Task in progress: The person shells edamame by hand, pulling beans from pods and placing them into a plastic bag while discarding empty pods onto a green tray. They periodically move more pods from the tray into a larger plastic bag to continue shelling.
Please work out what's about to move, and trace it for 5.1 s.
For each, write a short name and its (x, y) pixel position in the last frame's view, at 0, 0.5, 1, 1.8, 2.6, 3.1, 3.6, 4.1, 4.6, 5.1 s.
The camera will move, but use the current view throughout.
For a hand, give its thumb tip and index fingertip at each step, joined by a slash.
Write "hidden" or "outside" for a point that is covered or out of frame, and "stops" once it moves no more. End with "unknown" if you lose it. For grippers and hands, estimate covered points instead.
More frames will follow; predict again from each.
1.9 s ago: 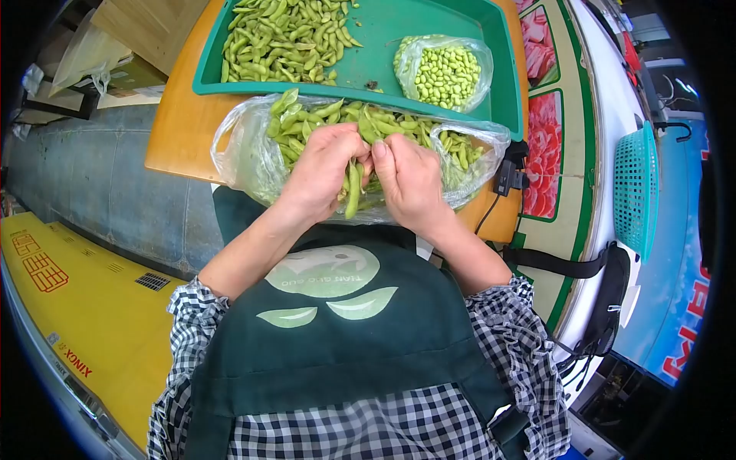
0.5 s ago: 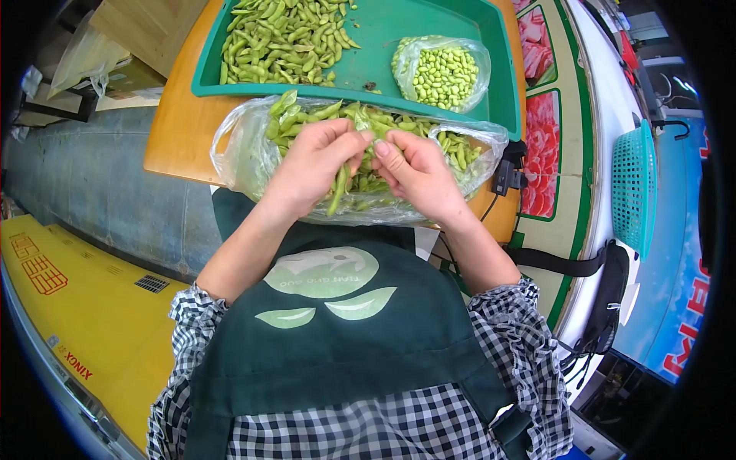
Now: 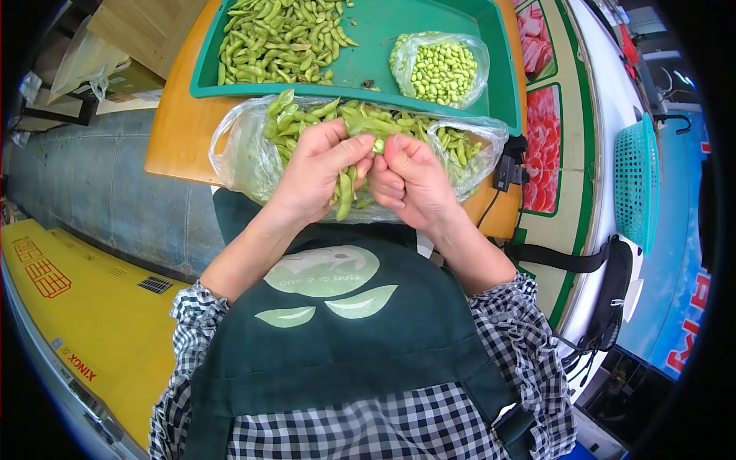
handful of edamame pods: (345, 191) (348, 192) (349, 169) (352, 196) (344, 192) (352, 197) (346, 189) (346, 176) (356, 183) (343, 184)
left hand: (366, 131)/(370, 146) (374, 141)/(376, 151) (355, 108)/(361, 137) (377, 156)/(373, 175) (363, 155)/(363, 176) (370, 161)/(370, 177) (376, 141)/(378, 158) (368, 126)/(367, 140) (371, 120)/(387, 130) (374, 134)/(377, 150)
right hand: (391, 136)/(385, 164) (383, 145)/(378, 169) (389, 171)/(389, 187) (398, 171)/(413, 172) (374, 175)/(388, 178) (381, 153)/(384, 168) (376, 160)/(384, 179) (392, 153)/(385, 164) (380, 159)/(382, 152) (389, 138)/(395, 140)

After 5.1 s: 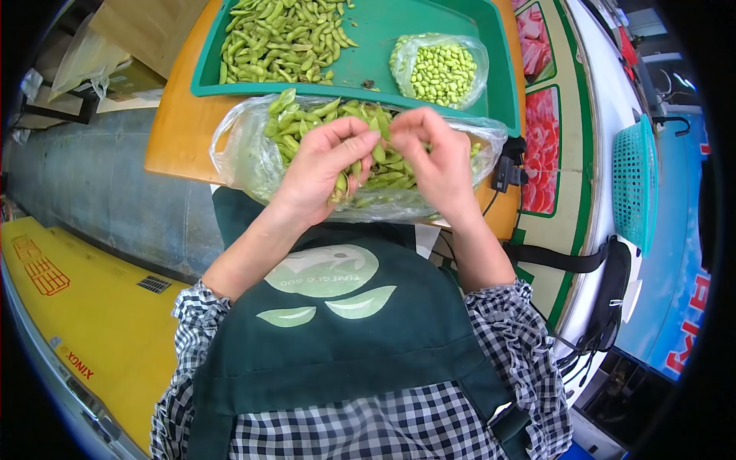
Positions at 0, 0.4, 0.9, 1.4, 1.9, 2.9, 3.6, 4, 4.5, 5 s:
handful of edamame pods: (344, 182) (352, 189) (357, 189) (354, 191) (361, 193) (352, 190) (354, 186) (351, 195) (354, 206) (358, 202)
green edamame pod: (381, 129) (383, 143) (382, 149) (386, 162) (388, 160) hidden hidden hidden hidden hidden
left hand: (375, 133)/(377, 149) (379, 144)/(378, 168) (372, 153)/(374, 173) (374, 159)/(376, 178) (375, 158)/(376, 175) (379, 137)/(391, 152) (390, 153)/(391, 153) (385, 154)/(378, 167) (388, 164)/(382, 182) (375, 165)/(377, 181)
right hand: (389, 137)/(396, 139) (388, 161)/(409, 163) (394, 143)/(392, 175) (390, 141)/(385, 170) (388, 142)/(385, 162) (373, 192)/(376, 173) (410, 155)/(408, 159) (397, 165)/(414, 169) (407, 180)/(417, 176) (397, 180)/(409, 179)

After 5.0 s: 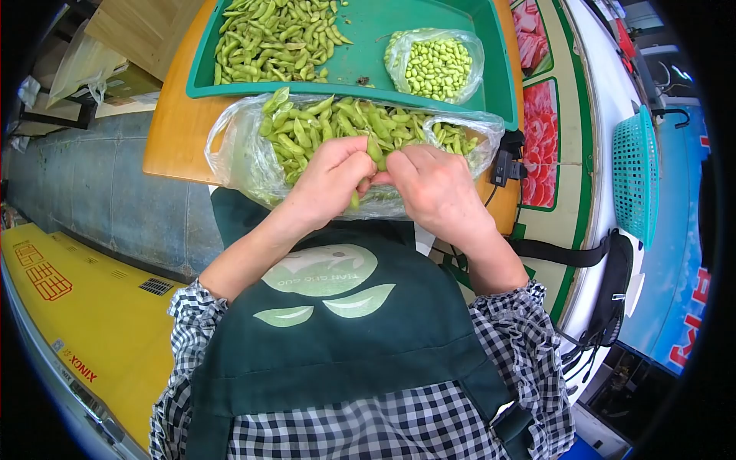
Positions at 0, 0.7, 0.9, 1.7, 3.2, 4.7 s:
handful of edamame pods: (353, 199) (349, 190) (343, 190) hidden hidden (340, 157)
green edamame pod: (376, 153) (381, 151) (382, 168) (393, 165) hidden hidden
left hand: (369, 161)/(372, 177) (377, 136)/(380, 152) (375, 138)/(377, 153) (376, 139)/(371, 146) (351, 120)/(349, 121) (344, 114)/(361, 130)
right hand: (392, 176)/(404, 175) (382, 151)/(384, 171) (384, 151)/(382, 178) (392, 145)/(378, 147) (364, 183)/(364, 175) (488, 27)/(472, 22)

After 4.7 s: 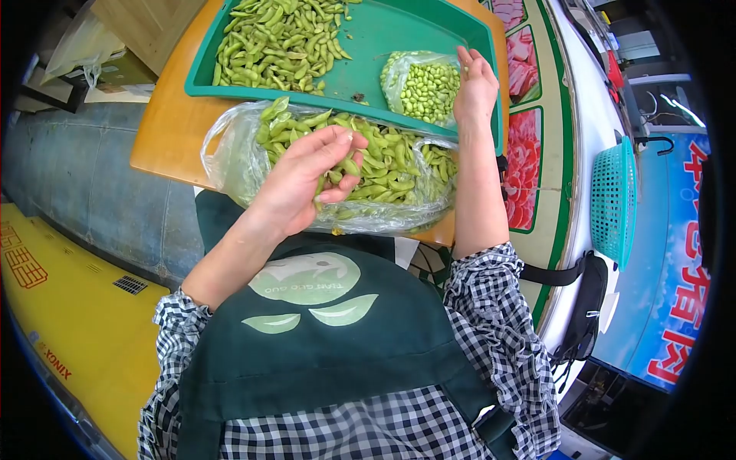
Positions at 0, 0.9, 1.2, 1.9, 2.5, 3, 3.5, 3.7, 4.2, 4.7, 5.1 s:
green edamame pod: hidden (364, 147) (365, 150) (356, 152) (364, 170) (354, 158) (353, 140) (347, 145) hidden hidden hidden
left hand: (347, 131)/(360, 148) (353, 144)/(355, 161) (358, 158)/(365, 160) (350, 162)/(361, 162) (349, 166)/(352, 176) (335, 155)/(330, 167) (366, 146)/(360, 155) (364, 152)/(363, 153) (376, 157)/(370, 171) (340, 123)/(358, 150) (405, 105)/(385, 110)
right hand: (485, 57)/(470, 50) (370, 164)/(386, 154) (373, 170)/(384, 149) (369, 172)/(377, 156) (352, 168)/(361, 180) (366, 153)/(353, 167) (376, 159)/(366, 169) (376, 164)/(367, 186) (384, 156)/(369, 189) (402, 169)/(406, 176) (463, 95)/(480, 118)

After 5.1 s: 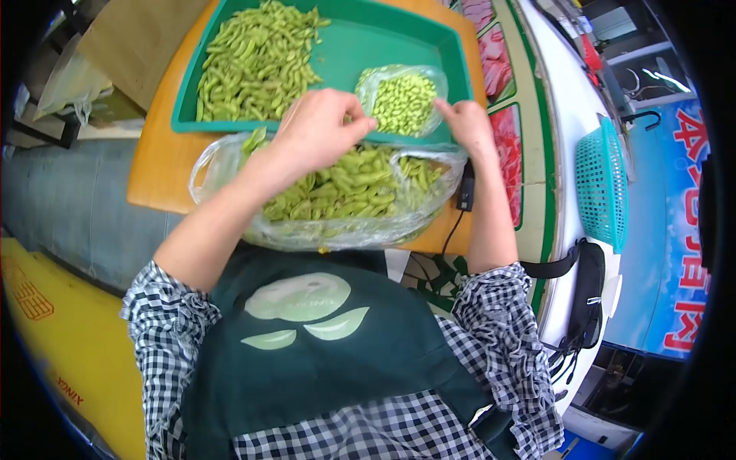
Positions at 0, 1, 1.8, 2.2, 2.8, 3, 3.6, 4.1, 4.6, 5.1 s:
small plastic bag of shelled beans: (401, 101) (411, 76) (406, 88) stops
left hand: (370, 123)/(353, 129) (374, 52)/(368, 65) (379, 147)/(391, 173) (361, 176)/(368, 196) (358, 182)/(358, 193) (353, 185)/(364, 186) (350, 193)/(352, 202) (363, 176)/(363, 187) (344, 153)/(365, 161) (349, 180)/(346, 201)
right hand: (433, 103)/(454, 123) (468, 68)/(469, 82) (379, 170)/(374, 160) (379, 165)/(368, 162) (364, 193)/(382, 186) (365, 193)/(389, 193) (353, 190)/(366, 204) (362, 188)/(370, 210) (377, 180)/(373, 173) (363, 191)/(367, 185)

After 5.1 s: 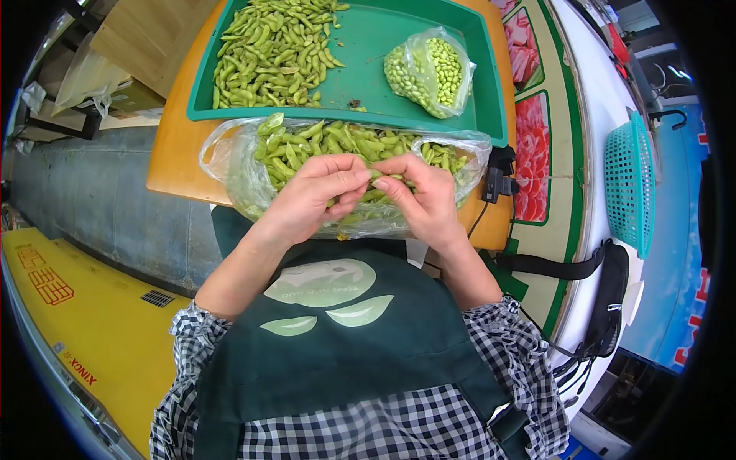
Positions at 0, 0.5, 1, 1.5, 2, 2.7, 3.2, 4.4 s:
green edamame pod: (377, 175) (365, 175) (369, 202) hidden hidden hidden hidden hidden
green edamame pod: hidden hidden hidden hidden hidden (341, 167) (361, 167) (362, 178)
left hand: (363, 167)/(359, 189) (357, 177)/(364, 180) (359, 202)/(354, 212) (370, 176)/(360, 191) (338, 150)/(361, 157) (313, 130)/(367, 135) (347, 156)/(344, 180) (352, 180)/(346, 193)
right hand: (379, 179)/(384, 173) (371, 182)/(381, 180) (375, 197)/(384, 199) (429, 139)/(422, 140) (462, 41)/(454, 38) (360, 166)/(358, 150) (362, 174)/(372, 169) (365, 174)/(369, 190)

